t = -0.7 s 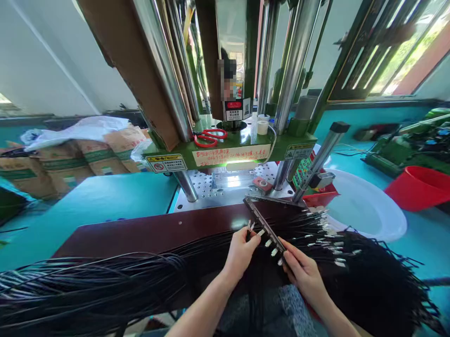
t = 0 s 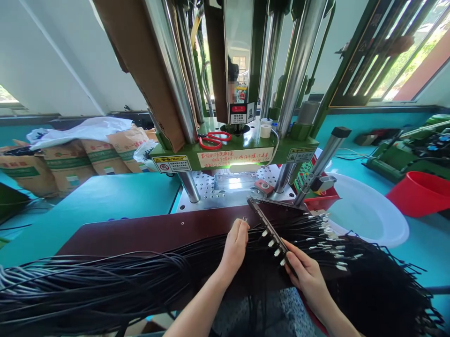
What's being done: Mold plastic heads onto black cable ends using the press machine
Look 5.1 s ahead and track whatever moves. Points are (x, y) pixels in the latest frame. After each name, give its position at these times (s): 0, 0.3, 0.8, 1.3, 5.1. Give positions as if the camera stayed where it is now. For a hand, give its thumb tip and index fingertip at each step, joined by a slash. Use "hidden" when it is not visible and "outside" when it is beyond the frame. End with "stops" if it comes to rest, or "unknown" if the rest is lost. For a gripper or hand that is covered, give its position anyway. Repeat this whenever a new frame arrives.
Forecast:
small set of black cables with metal plugs: (253, 232) (252, 230) (244, 225) (249, 234) (245, 207)
right hand: (287, 251)/(280, 240) (285, 255)/(278, 242) (285, 256)/(278, 244) (283, 258)/(277, 244) (242, 172)/(239, 174)

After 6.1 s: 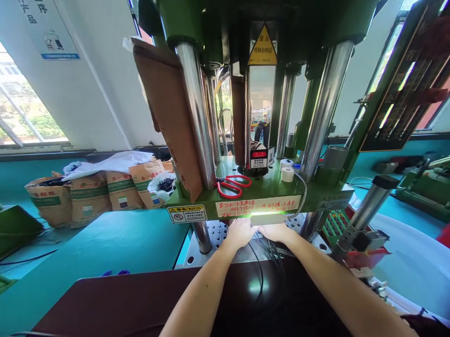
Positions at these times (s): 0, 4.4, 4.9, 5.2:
small set of black cables with metal plugs: (266, 256) (276, 278) stops
right hand: (257, 225)/(257, 223) outside outside outside

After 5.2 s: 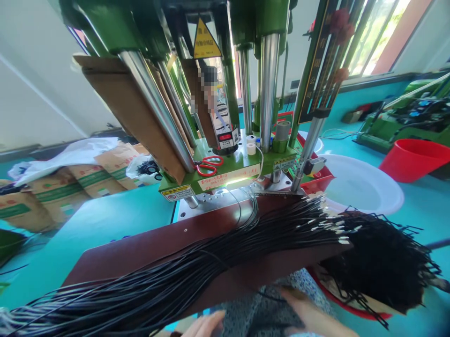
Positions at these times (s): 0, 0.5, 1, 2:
large bundle of black cables: (197, 269) (197, 269) (197, 269) (290, 235)
right hand: (296, 334)/(281, 300) (303, 216)/(294, 213) (306, 246)/(295, 240) (326, 204)/(322, 203)

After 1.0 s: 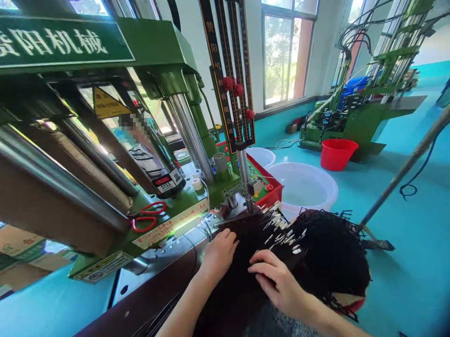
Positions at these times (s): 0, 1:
large bundle of black cables: (229, 290) (246, 267)
left hand: (235, 240)/(235, 245) (246, 229)/(245, 236)
right hand: (258, 272)/(247, 271) (262, 224)/(260, 223)

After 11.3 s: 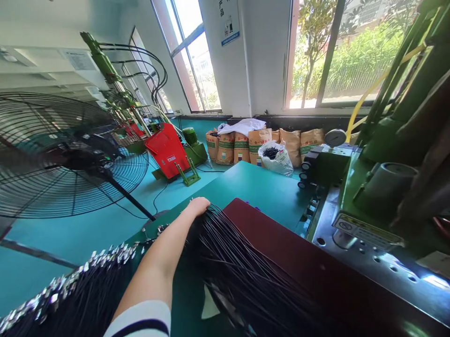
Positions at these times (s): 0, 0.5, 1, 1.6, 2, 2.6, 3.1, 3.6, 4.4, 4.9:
large bundle of black cables: (243, 267) (249, 285) outside stops
left hand: (207, 208)/(207, 209) (199, 207)/(199, 209) outside unknown

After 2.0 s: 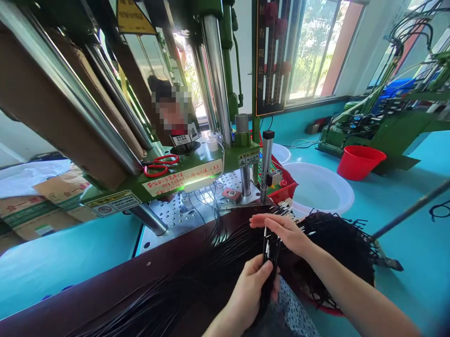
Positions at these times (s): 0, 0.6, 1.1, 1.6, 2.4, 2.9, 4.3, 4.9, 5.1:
handful of black cables with metal plugs: (270, 257) (271, 254) (269, 247) (274, 241) (283, 240) (276, 241) (165, 225) (304, 199) (295, 208)
left hand: (275, 259)/(279, 272) (272, 243)/(276, 252) (267, 233)/(273, 240) (273, 232)/(276, 239) (294, 250)/(283, 253) (282, 244)/(281, 255) (176, 223)/(182, 224) (306, 195)/(306, 204) (299, 198)/(299, 203)
right hand: (265, 218)/(253, 217) (275, 220)/(267, 207) (277, 221)/(270, 222) (289, 220)/(286, 220) (287, 216)/(286, 232) (274, 221)/(268, 221) (282, 196)/(287, 204) (294, 204)/(294, 209) (298, 205)/(300, 213)

